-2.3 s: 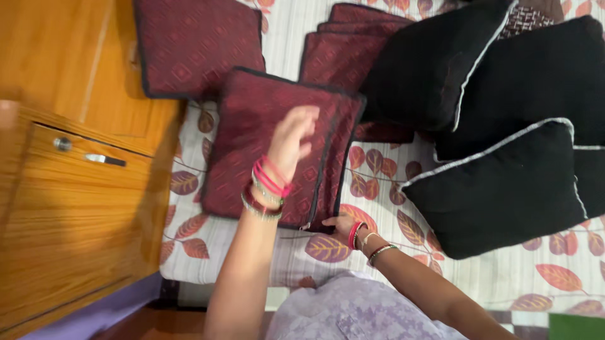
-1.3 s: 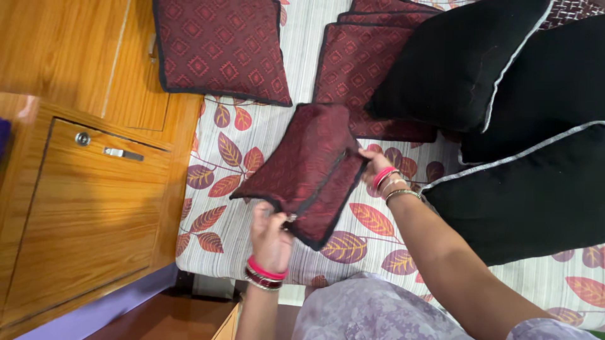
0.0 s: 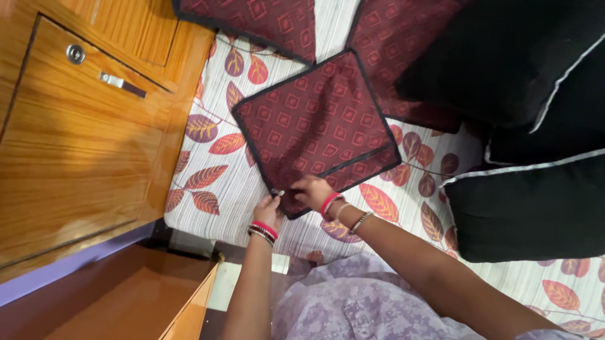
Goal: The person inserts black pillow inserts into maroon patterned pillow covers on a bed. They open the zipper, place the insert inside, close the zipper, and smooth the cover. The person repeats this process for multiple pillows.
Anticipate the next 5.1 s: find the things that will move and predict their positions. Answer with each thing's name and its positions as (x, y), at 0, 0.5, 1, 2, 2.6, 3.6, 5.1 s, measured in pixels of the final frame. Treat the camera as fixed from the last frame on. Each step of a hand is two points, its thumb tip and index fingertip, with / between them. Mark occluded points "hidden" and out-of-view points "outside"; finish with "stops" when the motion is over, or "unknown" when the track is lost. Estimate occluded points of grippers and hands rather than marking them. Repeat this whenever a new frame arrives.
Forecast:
maroon patterned pillow cover: (317, 130) (314, 129) (314, 129) (304, 150) (307, 146) (307, 146) (302, 93)
black pillow insert: (496, 61) (496, 61) (496, 61) (496, 61) (496, 61) (505, 73) (355, 194)
left hand: (277, 197)/(279, 192) (281, 193)/(284, 197) (270, 194)/(275, 199) (268, 211)/(266, 214) (269, 165)/(259, 152) (270, 106)/(262, 92) (308, 125)/(305, 124)
right hand: (299, 196)/(295, 184) (283, 193)/(283, 184) (306, 179)/(305, 179) (383, 170)/(391, 166) (443, 83)/(450, 72) (542, 37)/outside (403, 164)/(401, 151)

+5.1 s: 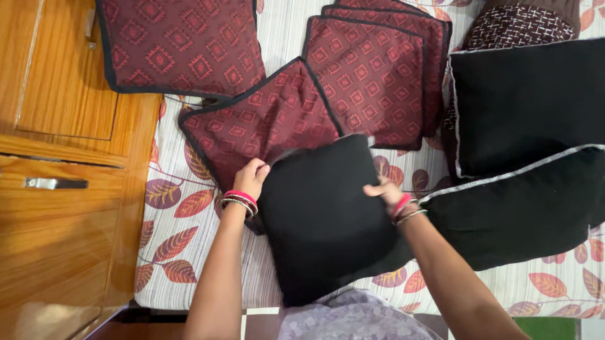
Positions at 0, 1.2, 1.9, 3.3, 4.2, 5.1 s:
maroon patterned pillow cover: (260, 127) (263, 138) (269, 145) (283, 138) (271, 142) (290, 156)
black pillow insert: (329, 219) (322, 245) (310, 235) (336, 202) (282, 240) (303, 227)
left hand: (267, 167)/(264, 165) (333, 155)/(332, 153) (237, 216)/(225, 211) (300, 210)/(287, 201) (333, 194)/(330, 192) (252, 217)/(240, 210)
right hand: (366, 190)/(363, 175) (311, 202)/(323, 174) (331, 181)/(340, 167) (367, 177)/(377, 164) (289, 209)/(298, 182) (346, 194)/(345, 192)

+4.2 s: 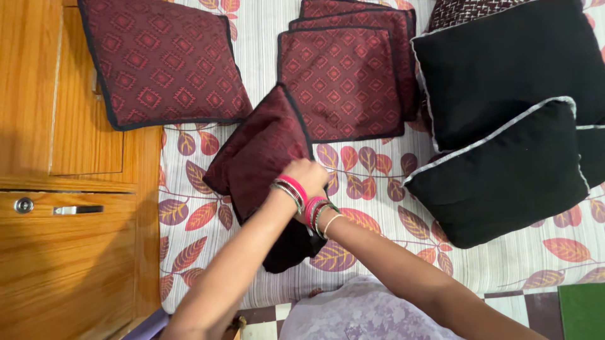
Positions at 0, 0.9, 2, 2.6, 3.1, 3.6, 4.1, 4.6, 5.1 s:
maroon patterned pillow cover: (263, 151) (285, 163) (281, 149) (275, 160) (278, 169) (271, 151) (267, 146) (266, 147) (270, 155)
black pillow insert: (288, 241) (309, 228) (321, 196) (296, 210) (271, 233) (289, 203) (268, 194) (250, 199) (260, 218)
left hand: (318, 183)/(316, 182) (257, 223)/(245, 218) (268, 215)/(260, 220) (329, 215)/(327, 199) (319, 220)/(318, 208) (307, 210)/(299, 193) (302, 191)/(317, 173) (294, 176)/(294, 173) (307, 188)/(302, 182)
right hand: (283, 205)/(288, 179) (341, 188)/(342, 187) (282, 216)/(284, 182) (338, 167)/(338, 153) (331, 206)/(323, 200) (339, 174)/(338, 164) (333, 170)/(330, 164) (316, 186)/(317, 177) (324, 188)/(322, 164)

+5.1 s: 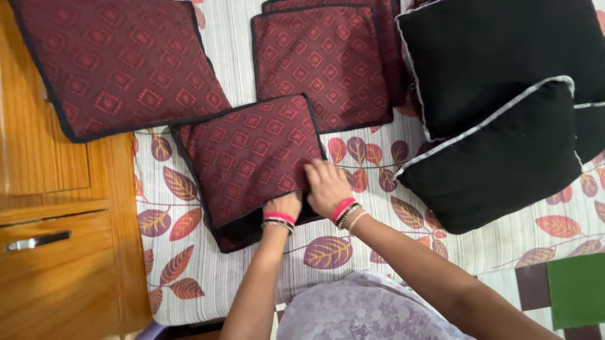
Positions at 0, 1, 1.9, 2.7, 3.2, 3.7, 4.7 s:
maroon patterned pillow cover: (253, 161) (259, 165) (258, 161) (260, 172) (256, 164) (259, 161) (262, 154)
black pillow insert: (251, 225) (259, 232) (255, 231) (267, 228) (276, 225) (274, 225) (285, 181)
left hand: (297, 189)/(291, 182) (297, 174)/(289, 161) (310, 207)/(296, 195) (283, 228)/(275, 225) (263, 226)/(256, 224) (214, 226)/(202, 219) (225, 226)/(210, 217)
right hand: (315, 191)/(310, 166) (303, 192)/(295, 191) (319, 207)/(313, 197) (270, 235)/(269, 230) (293, 220)/(282, 211) (298, 256)/(289, 244) (263, 202)/(271, 168)

